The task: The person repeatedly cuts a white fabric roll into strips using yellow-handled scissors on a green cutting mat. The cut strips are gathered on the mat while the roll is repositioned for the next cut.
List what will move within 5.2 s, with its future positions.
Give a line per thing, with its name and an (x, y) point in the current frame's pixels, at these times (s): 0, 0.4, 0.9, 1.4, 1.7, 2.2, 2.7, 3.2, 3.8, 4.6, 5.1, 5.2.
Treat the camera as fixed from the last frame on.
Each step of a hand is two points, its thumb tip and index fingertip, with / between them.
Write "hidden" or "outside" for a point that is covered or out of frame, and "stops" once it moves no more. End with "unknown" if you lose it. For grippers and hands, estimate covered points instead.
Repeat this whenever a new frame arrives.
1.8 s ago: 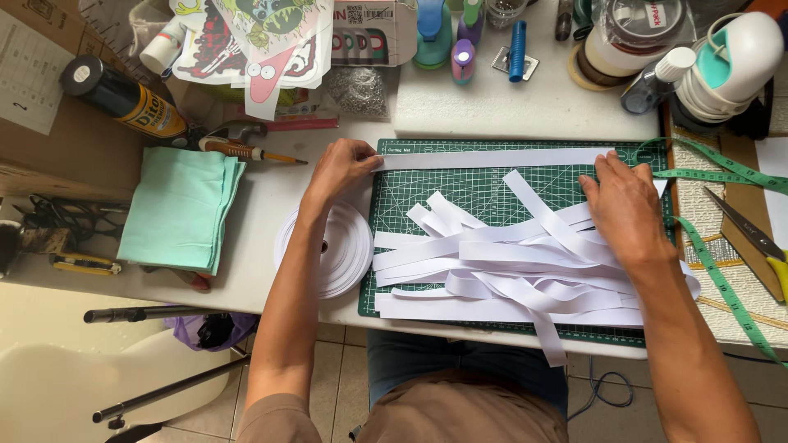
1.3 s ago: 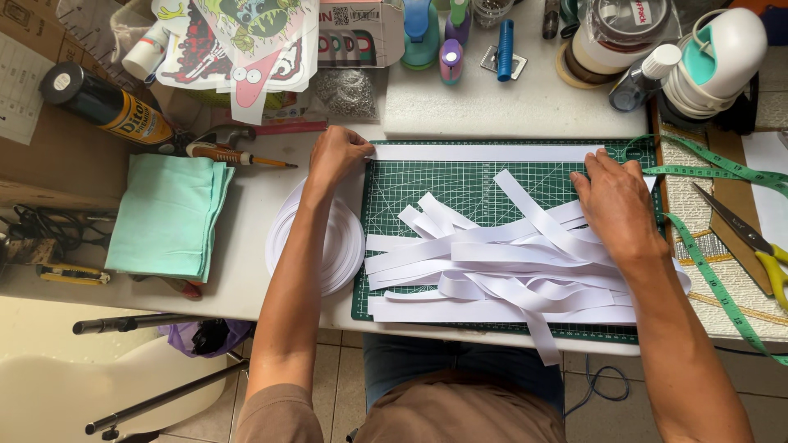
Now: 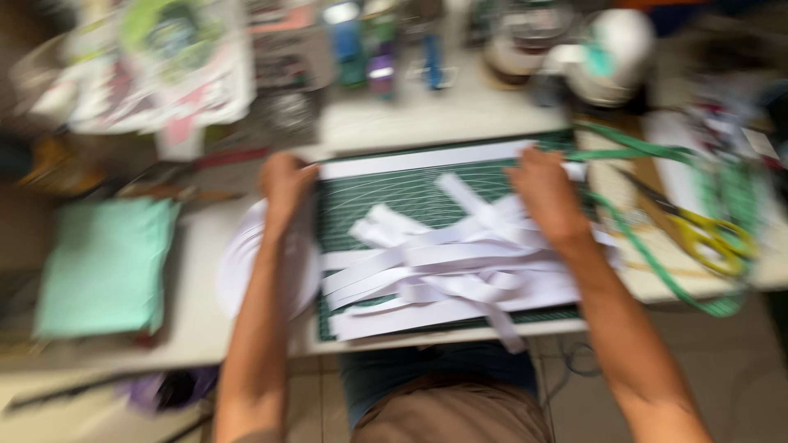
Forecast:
yellow-handled scissors: (689, 226) (689, 226) (669, 228) (484, 348) (412, 327) (405, 318) (412, 315) (413, 312) (599, 239) (681, 222) stops
white fabric strip: (421, 159) (445, 171) (435, 177) (416, 189) (406, 197) (400, 199) (402, 198) (401, 198) (401, 198) (401, 198) (390, 219) (391, 217)
left hand: (322, 162)/(316, 165) (345, 205)/(341, 200) (373, 248)/(376, 245) (348, 248)/(354, 244) (344, 263)/(352, 258) (345, 273)/(350, 265) (347, 273)/(352, 267) (344, 272)/(347, 267) (327, 261)/(333, 256) (326, 266)/(332, 258) (315, 269)/(323, 261) (314, 269)/(322, 260)
right hand: (512, 179)/(515, 170) (662, 211)/(653, 188) (685, 262)/(691, 234) (485, 397)/(453, 341) (414, 374)/(399, 345) (397, 363)/(392, 334) (399, 359)/(400, 337) (401, 360)/(403, 341) (575, 262)/(603, 235) (468, 211)/(464, 190) (442, 230)/(444, 215) (457, 240)/(457, 224)

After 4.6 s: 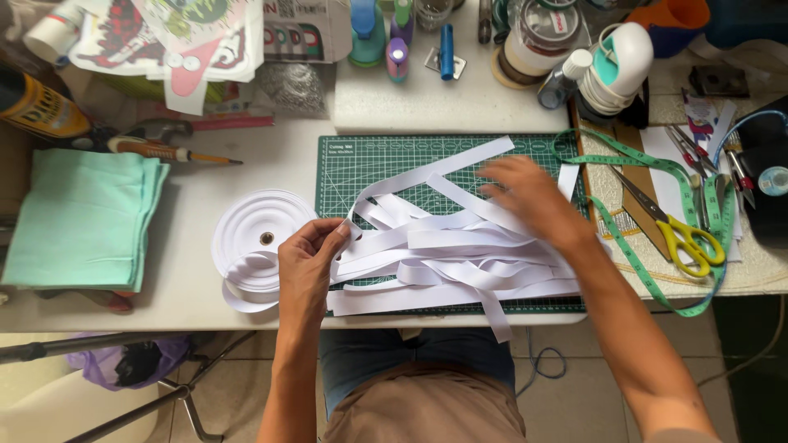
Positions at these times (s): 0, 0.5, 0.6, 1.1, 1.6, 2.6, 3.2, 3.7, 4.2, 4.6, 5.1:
white fabric strip: (425, 174) (407, 193) (407, 191) (403, 196) (365, 205) hidden hidden hidden hidden hidden hidden
left hand: (345, 228)/(349, 223) (335, 229)/(341, 223) (335, 229)/(341, 223) (358, 227)/(363, 222) (393, 231)/(392, 215) (340, 147)/(335, 150) (354, 141)/(348, 142) (359, 137)/(353, 140) (340, 140)/(336, 141) (322, 143)/(320, 147) (326, 132)/(324, 133)
right hand: (484, 192)/(481, 172) (456, 209)/(459, 195) (470, 220)/(470, 205) (412, 217)/(414, 197) (401, 236)/(393, 223) (535, 139)/(541, 136) (500, 172)/(518, 147) (502, 166)/(525, 141) stops

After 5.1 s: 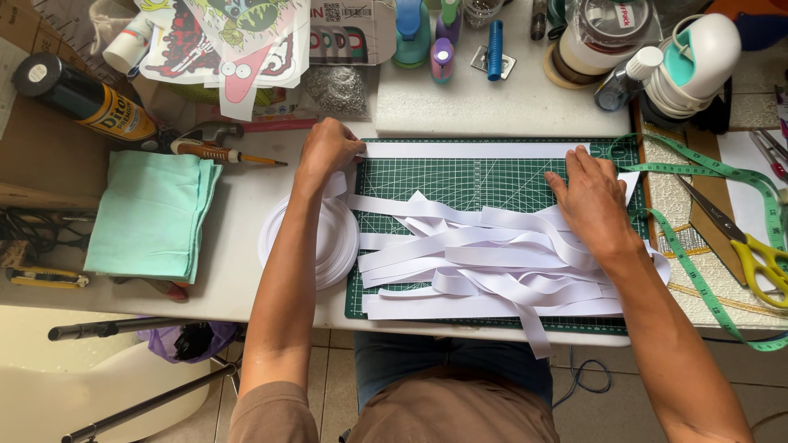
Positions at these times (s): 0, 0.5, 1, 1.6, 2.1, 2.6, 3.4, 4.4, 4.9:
yellow-handled scissors: (742, 241) (742, 241) (754, 246) (683, 261) (469, 288) (459, 281) (456, 281) (651, 256) (723, 236)
white fabric strip: (475, 150) (490, 149) (488, 149) (504, 169) (510, 193) (493, 196) (490, 194) (460, 204) (460, 204)
left hand: (365, 143)/(363, 142) (384, 147)/(376, 141) (381, 146)/(372, 144) (417, 178)/(420, 174) (430, 218)/(435, 216) (423, 230)/(427, 229) (420, 232)/(422, 232) (371, 202)/(377, 202) (380, 201)/(387, 197)
right hand: (546, 177)/(569, 155) (572, 173)/(596, 150) outside (674, 307)/(668, 280) (464, 334)/(448, 303) (444, 327)/(441, 294) (442, 324)/(442, 303) (635, 268)/(671, 246) (731, 252)/(736, 239)

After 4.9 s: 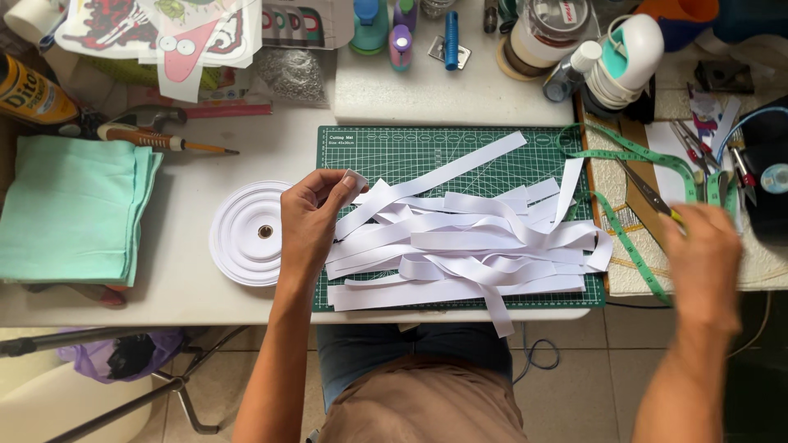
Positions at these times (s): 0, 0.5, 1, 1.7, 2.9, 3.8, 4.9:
yellow-handled scissors: (662, 207) (681, 220) stops
white fabric strip: (433, 180) (460, 184) (448, 208) hidden hidden hidden hidden
white fabric strip: hidden hidden hidden hidden (476, 168) (444, 145) (437, 131)
left hand: (352, 178)/(359, 176) (365, 195)/(367, 190) (360, 188)/(367, 180) (411, 253)/(402, 213) (323, 190)/(320, 178) (339, 138)/(332, 136) (327, 120)/(318, 126)
right hand: (667, 221)/(671, 210) (494, 181)/(484, 166) (538, 252)/(523, 237) (417, 252)/(407, 239) (628, 157)/(629, 151) (541, 169)/(551, 149) (523, 165)/(536, 137)

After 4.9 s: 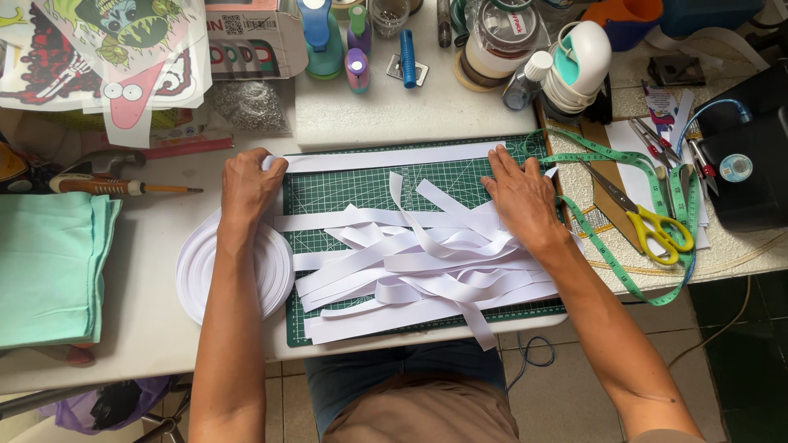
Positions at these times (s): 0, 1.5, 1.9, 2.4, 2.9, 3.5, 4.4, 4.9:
yellow-handled scissors: (640, 215) (640, 215) (640, 215) (640, 215) (640, 224) (619, 249) (392, 343) (393, 333)
white fabric strip: (394, 158) (391, 158) (397, 159) (418, 161) (432, 185) (398, 207) stops
left hand: (280, 157)/(273, 163) (279, 168)/(269, 161) (282, 167)/(274, 160) (321, 185)/(312, 177) (375, 259)/(375, 254) (338, 270)/(345, 262) (348, 275)/(355, 267) (348, 275)/(352, 273)
right hand: (483, 183)/(493, 154) (476, 179)/(482, 157) (478, 179)/(484, 157) (518, 184)/(517, 161) (655, 242)/(661, 214) (623, 271)/(618, 244) (415, 375)/(398, 330) (406, 360)/(400, 331)

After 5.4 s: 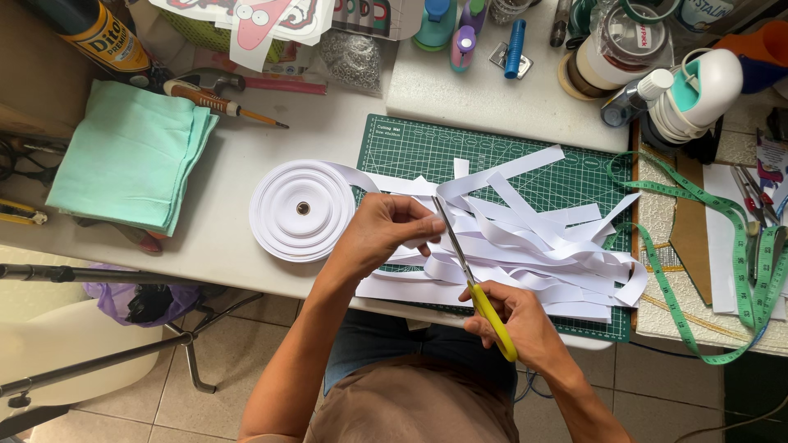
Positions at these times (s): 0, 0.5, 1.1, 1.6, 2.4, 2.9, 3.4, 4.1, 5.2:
yellow-handled scissors: (473, 283) (475, 283) (723, 267) (740, 274) stops
white fabric strip: hidden hidden hidden hidden hidden (526, 203) (500, 155) (493, 141) (492, 139)
left hand: (438, 224)/(437, 228) (445, 231)/(443, 234) (387, 187)/(394, 172) (405, 190)/(410, 182) (477, 237)/(478, 207) (407, 193)/(394, 193) (383, 132)/(376, 129) (393, 118)/(387, 116) (387, 111)/(380, 108)
right hand: (461, 324)/(460, 301) (461, 321)/(462, 303) (729, 294)/(752, 294) (599, 223)/(597, 206) (483, 246)/(480, 225) (640, 221)/(636, 221) (610, 178)/(627, 168) (567, 186)/(593, 161) (565, 182)/(583, 162)

